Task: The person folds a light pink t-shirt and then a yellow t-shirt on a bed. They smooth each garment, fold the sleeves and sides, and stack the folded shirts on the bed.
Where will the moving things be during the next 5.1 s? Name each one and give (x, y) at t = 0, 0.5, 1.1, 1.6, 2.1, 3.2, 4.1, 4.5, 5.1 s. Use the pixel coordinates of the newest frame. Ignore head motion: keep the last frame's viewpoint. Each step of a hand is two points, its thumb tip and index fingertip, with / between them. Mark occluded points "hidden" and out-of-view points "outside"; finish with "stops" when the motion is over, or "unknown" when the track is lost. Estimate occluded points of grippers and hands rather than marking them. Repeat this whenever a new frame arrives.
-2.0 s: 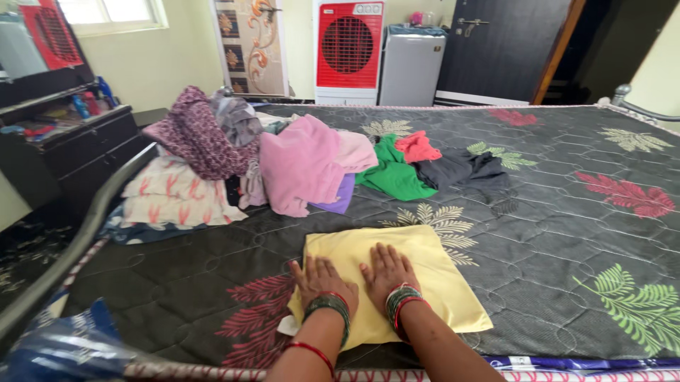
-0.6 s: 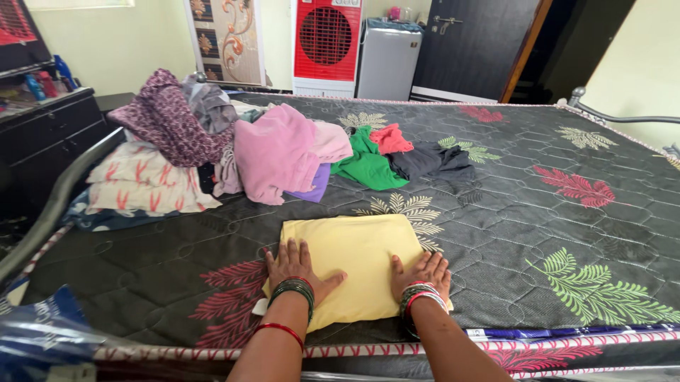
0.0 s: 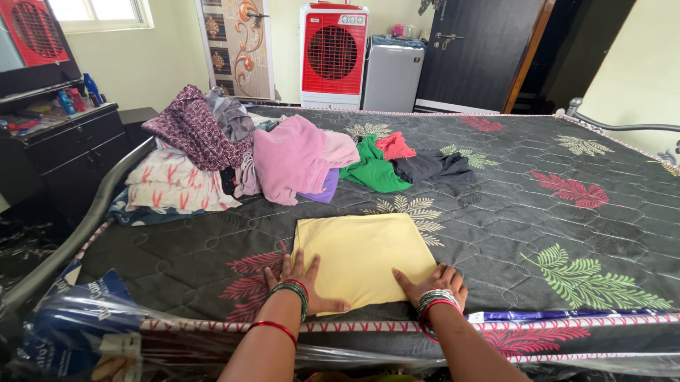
yellow t-shirt: (361, 262) (361, 250) (382, 199) (355, 248) (365, 247) stops
left hand: (348, 312)/(314, 255) (323, 279)/(292, 243) (307, 260)/(292, 239) (308, 262)/(297, 247) (343, 251)/(338, 227) (333, 234)/(315, 217) (316, 276)/(301, 252) stops
right hand: (391, 272)/(444, 264) (419, 228)/(416, 230) (347, 188)/(348, 192) (396, 243)/(400, 242) (344, 252)/(353, 232) (403, 238)/(431, 230) (474, 274)/(478, 266) (427, 266)/(439, 268) (438, 268)/(445, 269)

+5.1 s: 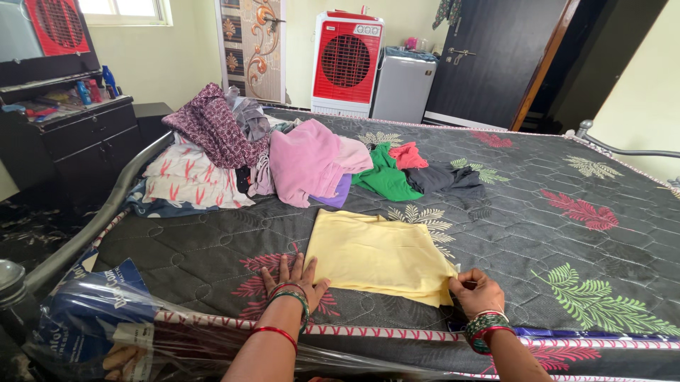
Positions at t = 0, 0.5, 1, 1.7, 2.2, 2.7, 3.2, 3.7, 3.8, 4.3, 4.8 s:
right hand: (450, 281)/(457, 283) (448, 276)/(448, 282) (450, 286)/(452, 283) (452, 290)/(460, 290) (454, 289)/(458, 292) (420, 253)/(424, 236) (388, 245)/(406, 233) (400, 233)/(425, 225) (399, 235)/(427, 228) (401, 260)/(444, 247) (405, 292)/(423, 266)

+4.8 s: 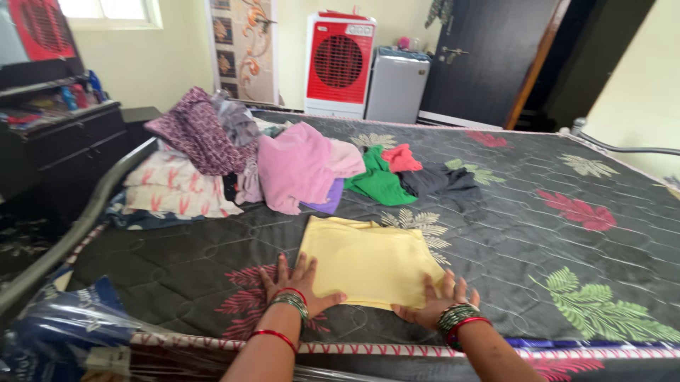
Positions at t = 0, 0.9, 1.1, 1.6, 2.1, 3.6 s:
yellow t-shirt: (369, 263) (369, 263) (369, 263) (369, 263) (369, 263) (367, 298)
left hand: (342, 297)/(311, 258) (318, 281)/(312, 260) (314, 281)/(308, 260) (341, 260)/(326, 238) (375, 244)/(365, 226) (304, 268)/(300, 277)
right hand: (400, 299)/(417, 272) (426, 296)/(445, 280) (417, 279)/(437, 261) (386, 258)/(404, 242) (389, 240)/(396, 228) (407, 304)/(422, 286)

